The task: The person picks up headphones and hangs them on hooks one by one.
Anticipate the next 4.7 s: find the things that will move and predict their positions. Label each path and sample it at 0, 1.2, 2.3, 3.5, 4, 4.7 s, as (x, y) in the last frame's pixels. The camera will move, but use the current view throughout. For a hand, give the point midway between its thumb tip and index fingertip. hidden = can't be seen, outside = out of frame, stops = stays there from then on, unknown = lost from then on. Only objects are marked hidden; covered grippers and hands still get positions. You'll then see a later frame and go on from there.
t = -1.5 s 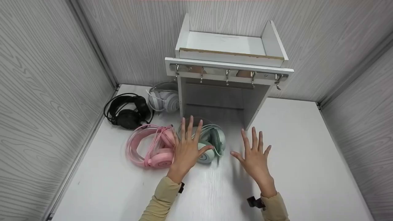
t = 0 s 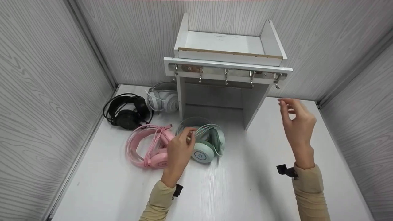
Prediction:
left hand: (192, 129) (165, 144) (133, 158) (138, 151) stops
right hand: (279, 98) (271, 54) (272, 54) (269, 57) (268, 58) (261, 58)

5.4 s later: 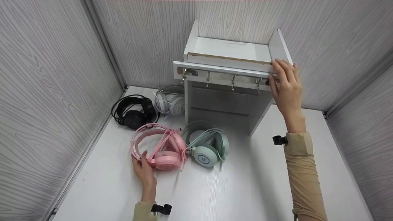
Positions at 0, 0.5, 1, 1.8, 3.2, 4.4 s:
pink headphones: (158, 147) (156, 151) (154, 151) (155, 148) (167, 134) (176, 116)
left hand: (136, 149) (131, 151) (129, 149) (127, 137) (139, 118) (150, 97)

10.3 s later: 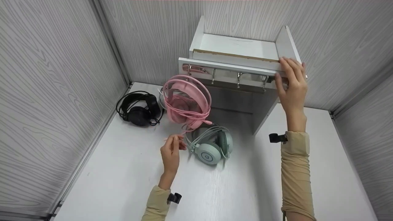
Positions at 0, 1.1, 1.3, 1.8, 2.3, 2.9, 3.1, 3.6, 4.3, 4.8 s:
mint green headphones: (209, 142) (209, 142) (209, 142) (210, 141) (210, 141) (214, 142) (217, 143) (223, 147) (229, 154) (230, 157)
left hand: (178, 135) (183, 133) (185, 132) (189, 133) (189, 131) (193, 128) (195, 128) (202, 126) (210, 130) (213, 131)

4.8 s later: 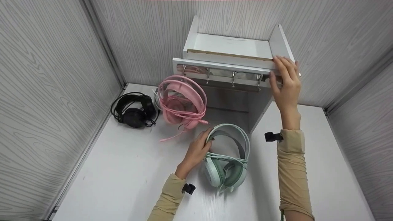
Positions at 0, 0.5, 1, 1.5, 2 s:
mint green headphones: (227, 157) (225, 153) (220, 146) (215, 139) (210, 123)
left hand: (209, 131) (206, 128) (199, 121) (193, 114) (186, 99)

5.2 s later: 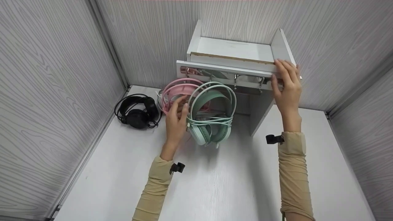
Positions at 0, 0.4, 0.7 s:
left hand: (184, 98) (167, 99) (152, 97)

